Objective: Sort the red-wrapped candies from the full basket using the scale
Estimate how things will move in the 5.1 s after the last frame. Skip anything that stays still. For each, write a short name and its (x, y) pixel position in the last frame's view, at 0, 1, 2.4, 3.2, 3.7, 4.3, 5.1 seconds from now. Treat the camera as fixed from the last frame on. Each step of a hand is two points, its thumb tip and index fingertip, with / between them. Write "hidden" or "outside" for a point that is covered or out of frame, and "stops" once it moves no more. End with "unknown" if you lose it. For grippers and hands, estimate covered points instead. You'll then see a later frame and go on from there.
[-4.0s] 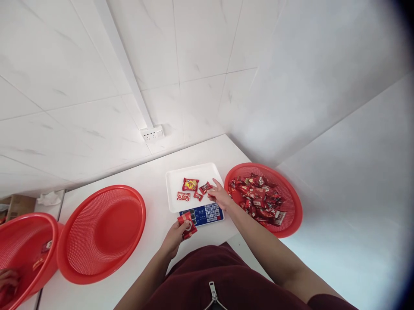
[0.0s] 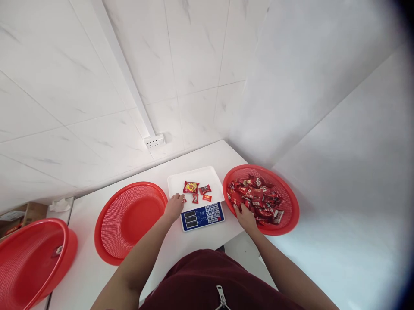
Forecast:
red packet with round emblem: hidden hidden hidden (235, 200) (230, 201) (222, 202) (177, 229)
red and white candy: (183, 199) (129, 210) stops
small red candy: (195, 198) (169, 199) (156, 219) stops
orange-red candy with gold print: (207, 198) (207, 198) hidden (202, 201) (188, 202) (152, 229) (152, 229)
left hand: (180, 202)/(184, 196) (174, 204)/(176, 202) (206, 206)/(210, 204) (205, 209)/(209, 195) (189, 207)/(192, 193) (171, 220)/(172, 215) (178, 223)/(175, 220)

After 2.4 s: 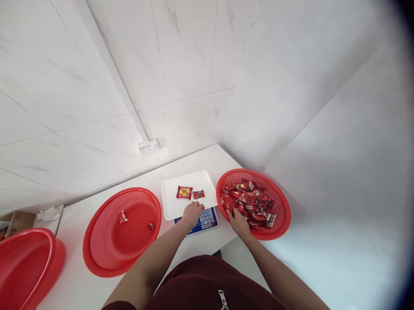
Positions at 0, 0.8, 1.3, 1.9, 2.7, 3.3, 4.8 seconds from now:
red packet with round emblem: hidden (229, 205) (223, 206) (215, 207) (169, 236) (179, 222) (171, 243)
dark red candy packet: (199, 194) (199, 194) (199, 194) (199, 194) (197, 196) (188, 202) (186, 215)
orange-red candy with gold print: hidden (187, 209) (176, 210) (145, 237) stops
left hand: (199, 211)/(203, 209) (189, 217)/(194, 203) (175, 214)/(180, 200) (163, 227)/(164, 221) (169, 230)/(167, 227) (178, 204)/(183, 206) (174, 215)/(179, 226)

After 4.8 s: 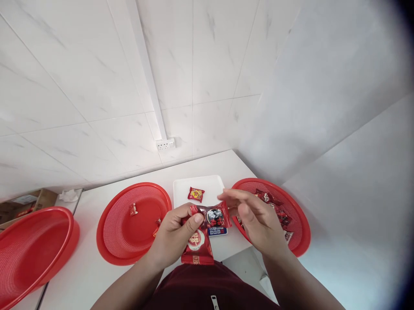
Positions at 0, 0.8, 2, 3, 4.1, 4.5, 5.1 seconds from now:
red packet with round emblem: (197, 242) (169, 233) hidden (190, 239) (176, 227) (192, 226) (192, 265)
red and yellow biscuit packet: (196, 195) (196, 195) (196, 195) (196, 195) (196, 195) (212, 200) (228, 225)
dark red candy packet: (215, 216) (180, 218) hidden (196, 216) (127, 234) stops
left hand: (201, 215)/(204, 226) (170, 227)/(164, 214) (172, 258)/(177, 257) (196, 222)/(196, 221) (181, 206)/(183, 209) (204, 202)/(195, 209) (201, 220)/(200, 238)
right hand: (234, 208)/(221, 197) (188, 216)/(186, 214) (187, 256)/(180, 251) (197, 221)/(197, 224) (200, 203)/(196, 187) (219, 211)/(208, 188) (246, 219)/(228, 227)

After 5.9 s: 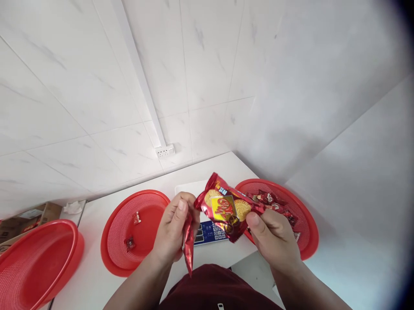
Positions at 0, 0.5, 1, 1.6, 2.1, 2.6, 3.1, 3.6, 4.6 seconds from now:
red packet with round emblem: (189, 244) (180, 266) (199, 267) (184, 275) (187, 275) (183, 276) (190, 262) (186, 259) (159, 241)
red and yellow biscuit packet: (224, 208) (211, 228) (221, 211) (220, 222) (218, 225) (226, 242) (222, 238) (221, 233) (166, 208)
left hand: (189, 204)/(201, 215) (209, 236)/(219, 240) (208, 223)/(212, 246) (198, 223)/(201, 244) (198, 235)/(203, 249) (207, 255)/(209, 259) (196, 234)/(201, 248) (193, 212)/(193, 227) (162, 216)/(165, 222)
right hand: (244, 215)/(250, 240) (244, 229)/(228, 231) (239, 198)/(253, 223) (248, 217)/(258, 245) (248, 221)/(254, 237) (237, 219)/(241, 229) (247, 224)/(241, 236) (244, 213)/(239, 226) (234, 216)/(228, 206)

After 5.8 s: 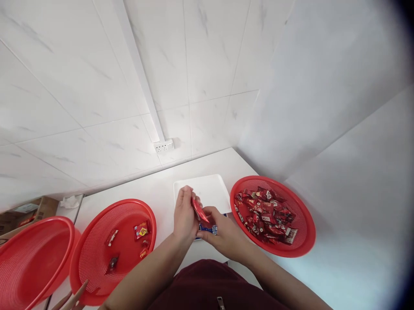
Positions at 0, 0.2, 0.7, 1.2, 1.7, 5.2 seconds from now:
red packet with round emblem: (199, 211) (213, 203) (209, 208) (203, 200) stops
left hand: (187, 185)/(191, 192) (199, 187)/(208, 195) (205, 204)/(201, 203) (194, 244)/(194, 243) (114, 266)/(122, 272) unknown
right hand: (201, 229)/(200, 215) (214, 210)/(212, 210) (211, 209)/(211, 215) (212, 231)/(210, 229) (221, 272)/(218, 270) (250, 292)/(241, 281)

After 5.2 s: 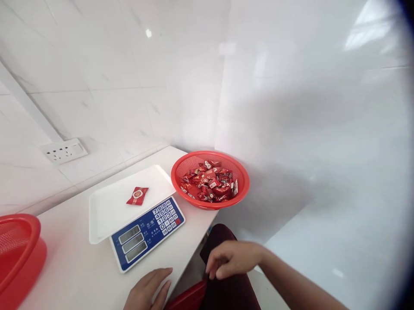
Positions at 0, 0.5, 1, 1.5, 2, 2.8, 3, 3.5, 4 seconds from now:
red packet with gold characters and white flowers: hidden hidden (149, 199) (143, 224) (152, 223) (135, 218) (148, 229) (148, 231) (148, 220)
right hand: (217, 276)/(206, 272) (221, 194)/(221, 191) (160, 213)/(146, 206) (148, 207)/(160, 223) (158, 198)/(171, 216) (146, 224)/(160, 230) (152, 220)/(171, 228) (154, 209)/(168, 224) (157, 199)/(170, 218)

